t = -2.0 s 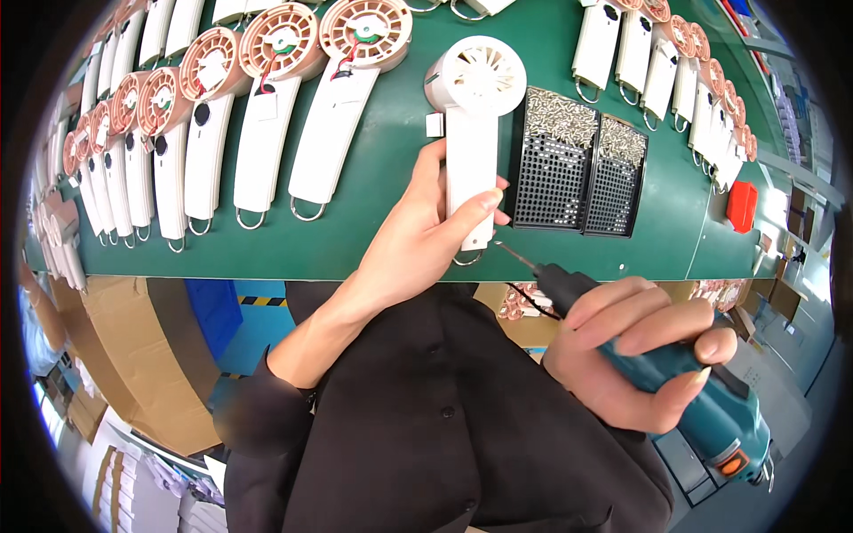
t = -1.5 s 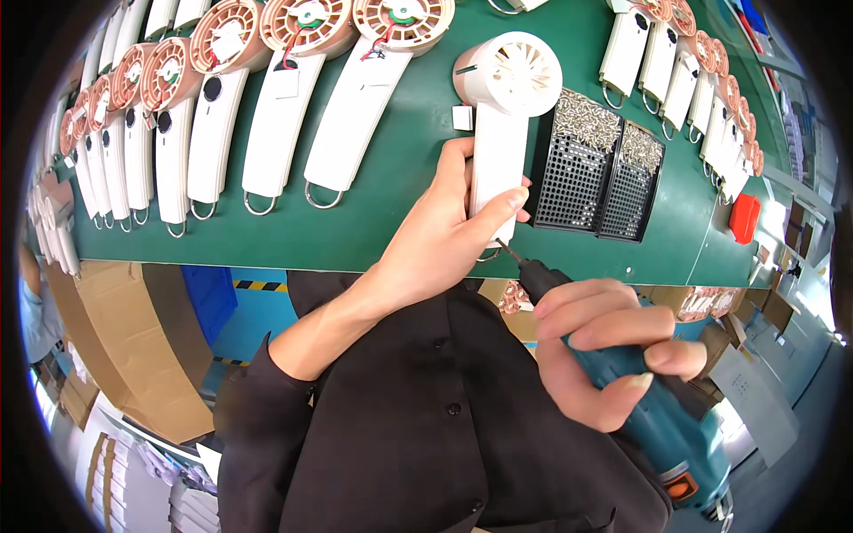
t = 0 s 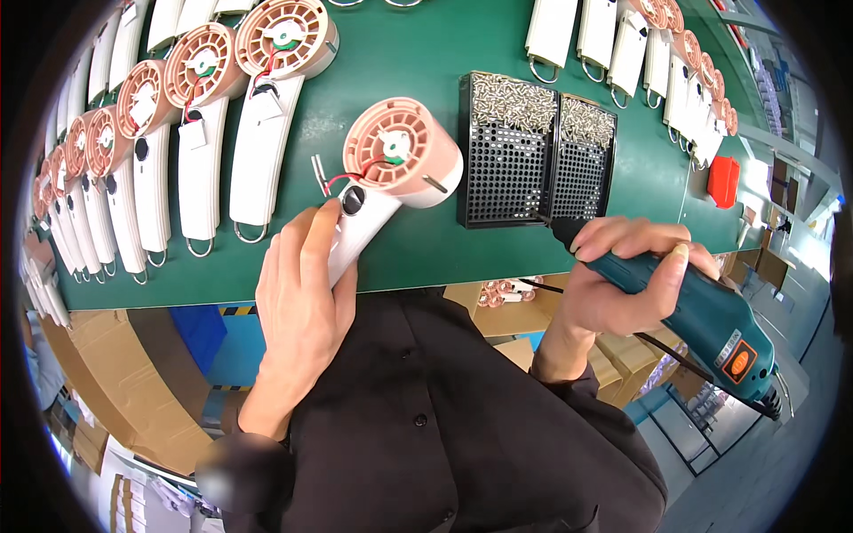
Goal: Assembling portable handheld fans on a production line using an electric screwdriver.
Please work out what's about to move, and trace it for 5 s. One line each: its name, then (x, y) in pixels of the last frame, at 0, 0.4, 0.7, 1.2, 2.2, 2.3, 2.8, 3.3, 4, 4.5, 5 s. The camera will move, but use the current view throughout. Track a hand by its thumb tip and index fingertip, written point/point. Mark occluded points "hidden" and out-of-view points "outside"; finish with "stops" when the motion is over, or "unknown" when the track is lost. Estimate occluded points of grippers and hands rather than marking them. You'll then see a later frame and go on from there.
white and pink handheld fan: (373, 200) (394, 213) (395, 221) (399, 220) (391, 214) (392, 212) (388, 213) (395, 241) (397, 240) (396, 237) (386, 234)
teal electric screwdriver: (673, 296) (677, 312) (672, 369) (598, 362) (681, 314) (677, 308) (661, 303) (660, 376) (481, 391) (554, 409) (709, 293)
left hand: (340, 256)/(332, 201) (362, 267)/(388, 204) (365, 271)/(421, 218) (363, 274)/(418, 216) (361, 267)/(411, 204) (364, 265)/(412, 204) (368, 263)/(410, 201) (363, 287)/(414, 233) (372, 287)/(415, 237) (366, 286)/(410, 234) (363, 281)/(410, 226)
right hand: (684, 258)/(693, 242) (698, 272)/(699, 259) (731, 394)/(754, 329) (600, 361)/(660, 291) (696, 278)/(709, 259) (687, 270)/(702, 253) (660, 259)/(674, 247) (726, 406)/(748, 342) (464, 345)/(502, 283) (596, 433)/(615, 339) (724, 261)/(731, 247)

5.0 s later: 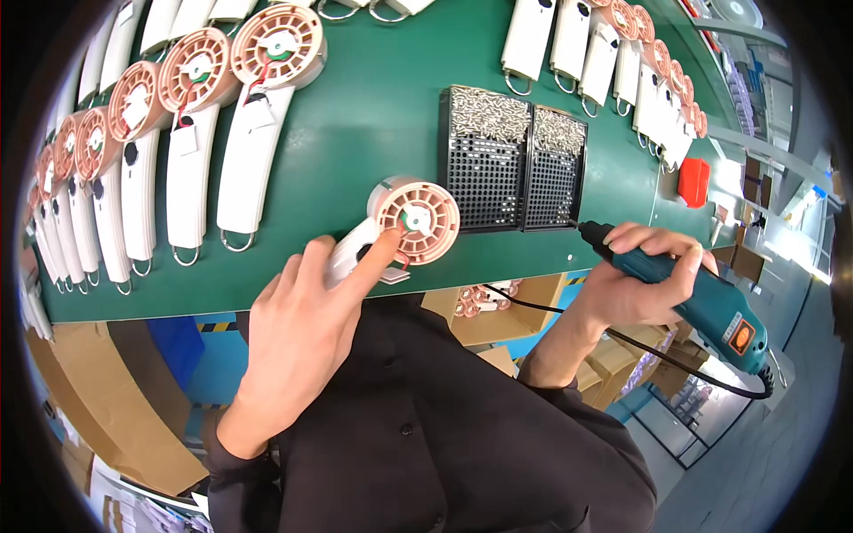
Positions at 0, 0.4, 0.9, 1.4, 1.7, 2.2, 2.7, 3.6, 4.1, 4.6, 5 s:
white and pink handheld fan: (371, 241) (373, 232) (372, 232) (373, 233) (372, 232) (372, 231) (371, 231) (383, 233) (387, 236) (388, 237) (373, 236)
teal electric screwdriver: (682, 282) (681, 268) (682, 260) (681, 261) (681, 260) (682, 259) (682, 256) (635, 363) (608, 296) (616, 278) (654, 346)
right hand: (695, 251)/(701, 238) (685, 231)/(679, 234) (684, 221)/(672, 225) (682, 221)/(672, 227) (684, 221)/(674, 226) (683, 221)/(676, 225) (682, 217)/(672, 222) (699, 424)/(726, 350) (663, 287)/(671, 212) (610, 245)/(613, 212) (693, 375)/(710, 280)

